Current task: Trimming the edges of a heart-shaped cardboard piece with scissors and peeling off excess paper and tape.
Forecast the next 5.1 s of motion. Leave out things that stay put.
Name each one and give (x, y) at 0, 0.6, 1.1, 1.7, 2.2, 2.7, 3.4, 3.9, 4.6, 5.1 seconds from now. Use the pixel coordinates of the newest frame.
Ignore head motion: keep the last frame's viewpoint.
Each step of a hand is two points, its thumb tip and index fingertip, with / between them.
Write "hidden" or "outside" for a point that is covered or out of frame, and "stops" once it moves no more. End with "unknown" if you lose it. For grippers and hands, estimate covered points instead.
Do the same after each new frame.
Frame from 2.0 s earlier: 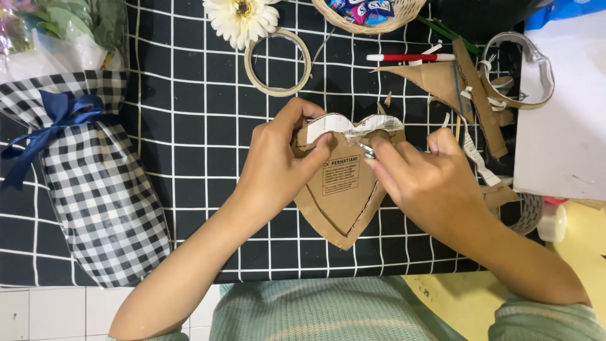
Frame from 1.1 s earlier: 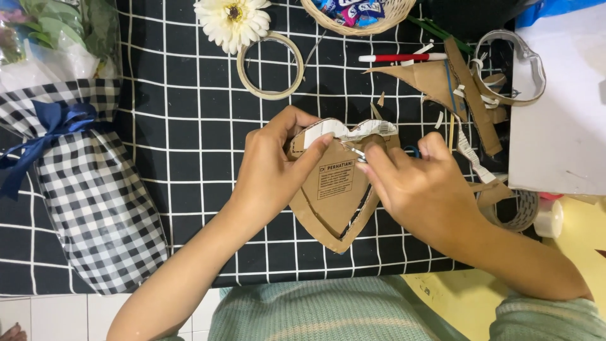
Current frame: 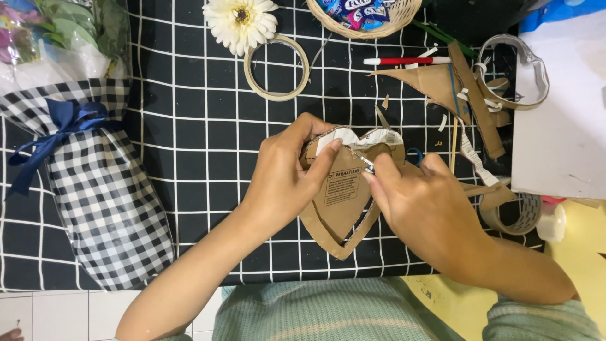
heart-shaped cardboard piece: (347, 188) (324, 203) (321, 207) (313, 207) (313, 207) (316, 208) (314, 215) (315, 217) (333, 198) (353, 193)
gray metal utility knife: (366, 164) (367, 177) (358, 180) (348, 178) (350, 178) (358, 176) (351, 179) (356, 175) (416, 132) (395, 116)
left hand: (338, 142)/(335, 141) (344, 167)/(313, 146) (340, 163)/(318, 162) (332, 165)/(320, 164) (334, 164)/(324, 164) (336, 164)/(328, 165) (332, 172)/(326, 171) (327, 170)/(323, 170) (336, 151)/(341, 152) (351, 159)/(355, 156)
right hand: (367, 181)/(379, 174) (376, 189)/(386, 176) (368, 188)/(375, 165) (387, 166)/(375, 164) (395, 170)/(384, 169) (388, 180)/(400, 185) (387, 177)/(394, 182) (388, 179)/(395, 183) (412, 155)/(400, 143) (361, 174)/(364, 152)

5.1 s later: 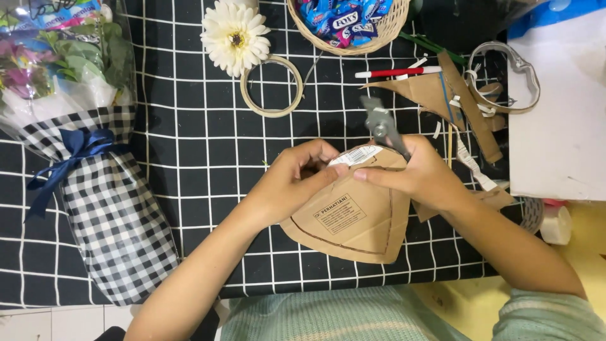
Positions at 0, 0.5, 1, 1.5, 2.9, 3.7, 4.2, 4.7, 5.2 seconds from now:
heart-shaped cardboard piece: (347, 204) (343, 207) (345, 217) (346, 223) (327, 222) (326, 224) (323, 225) (325, 228) (327, 229)
gray metal utility knife: (384, 128) (383, 134) (377, 141) (380, 146) (366, 185) (355, 180) (352, 183) (355, 184) (361, 185)
left hand: (342, 171)/(346, 168) (342, 162)/(345, 172) (346, 181)/(347, 177) (354, 182)/(356, 187) (336, 164)/(331, 172) (337, 165)/(328, 170) (335, 169)/(327, 174) stops
right hand: (354, 185)/(357, 163) (350, 179)/(366, 181) (349, 187)/(355, 182) (351, 197)/(350, 183) (418, 178)/(378, 176) (370, 179)/(380, 176) (379, 184)/(375, 184) (388, 184)/(374, 181) (373, 196)/(384, 185)

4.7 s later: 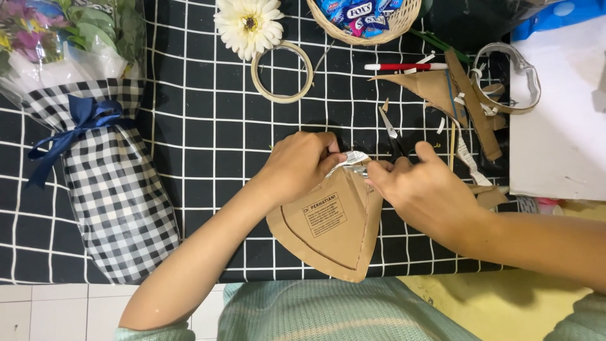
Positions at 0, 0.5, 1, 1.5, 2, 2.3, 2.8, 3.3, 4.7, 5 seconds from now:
heart-shaped cardboard piece: (329, 213) (332, 214) (331, 214) (332, 212) (332, 215) (332, 216) (333, 216) (333, 217) (337, 211) (354, 209)
gray metal utility knife: (361, 170) (366, 172) (368, 174) (370, 171) (370, 175) (371, 176) (375, 177) (377, 178) (428, 116) (406, 128)
left hand: (343, 156)/(332, 164) (346, 157)/(336, 161) (349, 159)/(335, 164) (344, 157)/(333, 167) (347, 171)/(328, 178) (345, 171)/(325, 178) (345, 170)/(323, 176) (341, 173)/(337, 176) (349, 168)/(352, 171) (360, 170)/(362, 162)
right hand: (394, 171)/(380, 168) (378, 184)/(389, 173) (378, 190)/(387, 171) (374, 183)/(392, 170) (376, 186)/(394, 175) (378, 188)/(395, 176) (382, 190)/(397, 183) (382, 196)/(391, 181) (434, 126)/(436, 127) (399, 142)/(411, 115)

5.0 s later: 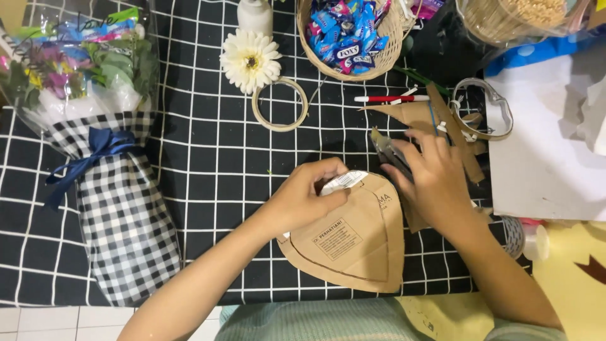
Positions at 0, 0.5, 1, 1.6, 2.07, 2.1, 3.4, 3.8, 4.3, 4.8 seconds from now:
heart-shaped cardboard piece: (345, 230) (356, 234) (349, 236) (348, 235) (351, 234) (352, 233) (359, 236) (365, 240) (392, 205) (393, 150)
gray metal utility knife: (391, 154) (411, 139) stops
left hand: (349, 194)/(351, 187) (353, 190)/(350, 180) (352, 194)/(345, 182) (356, 196)/(351, 182) (358, 192)/(360, 182) (359, 192)/(361, 182) (351, 196)/(352, 192) (354, 196)/(355, 196) (358, 195)/(345, 170) (357, 199)/(347, 185)
right hand: (385, 167)/(395, 143) (392, 201)/(371, 181) (376, 207)/(357, 185) (358, 213)/(360, 193) (360, 206)/(364, 203) (360, 206)/(364, 203) (354, 204)/(359, 207) (354, 200)/(361, 210) (402, 223)/(416, 196) (367, 191)/(370, 191)

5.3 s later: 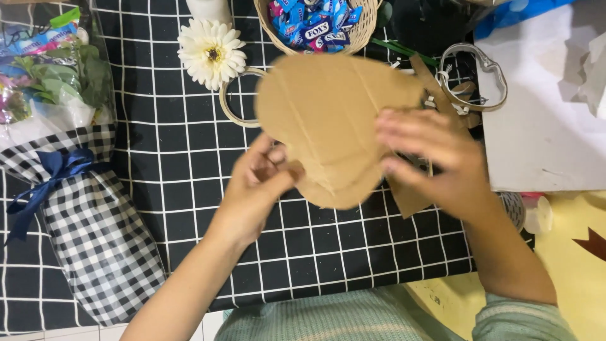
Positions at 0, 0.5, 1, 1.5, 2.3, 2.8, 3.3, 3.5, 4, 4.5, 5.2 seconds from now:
heart-shaped cardboard piece: (333, 125) (268, 85) (274, 81) (267, 76) (312, 85) (306, 80) (308, 84) (310, 82) (309, 86) (322, 85) (312, 86)
black and blue handled scissors: (374, 156) (376, 158) (374, 153) (370, 163) (357, 172) (355, 171) (354, 176) (354, 176) (349, 178) (351, 184) (347, 186)
left hand: (301, 173)/(301, 130) (277, 155)/(264, 123) (283, 160)/(271, 123) (287, 153)/(272, 144) (307, 166)/(302, 159) (306, 164)/(306, 133) (305, 168)/(307, 151) (304, 167)/(303, 157) (304, 168)/(299, 164) (307, 164)/(305, 163) (304, 162)/(302, 164)
right hand: (380, 162)/(378, 142) (381, 167)/(394, 164) (387, 166)/(387, 151) (383, 191)/(390, 158) (365, 201)/(377, 166) (367, 192)/(377, 171) (366, 199)/(378, 183) (365, 200)/(379, 183) (359, 204)/(376, 184) (362, 214)/(380, 187) (348, 220)/(372, 198)

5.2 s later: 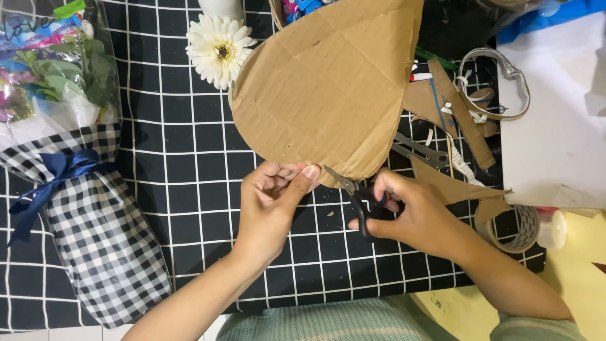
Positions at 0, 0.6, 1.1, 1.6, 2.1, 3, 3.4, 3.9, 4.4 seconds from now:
left hand: (316, 170)/(312, 171) (318, 174)/(315, 175) (316, 170)/(314, 172) (318, 171)/(316, 171) (320, 175)/(320, 174) (322, 173)/(325, 164) (320, 173)/(323, 163) stops

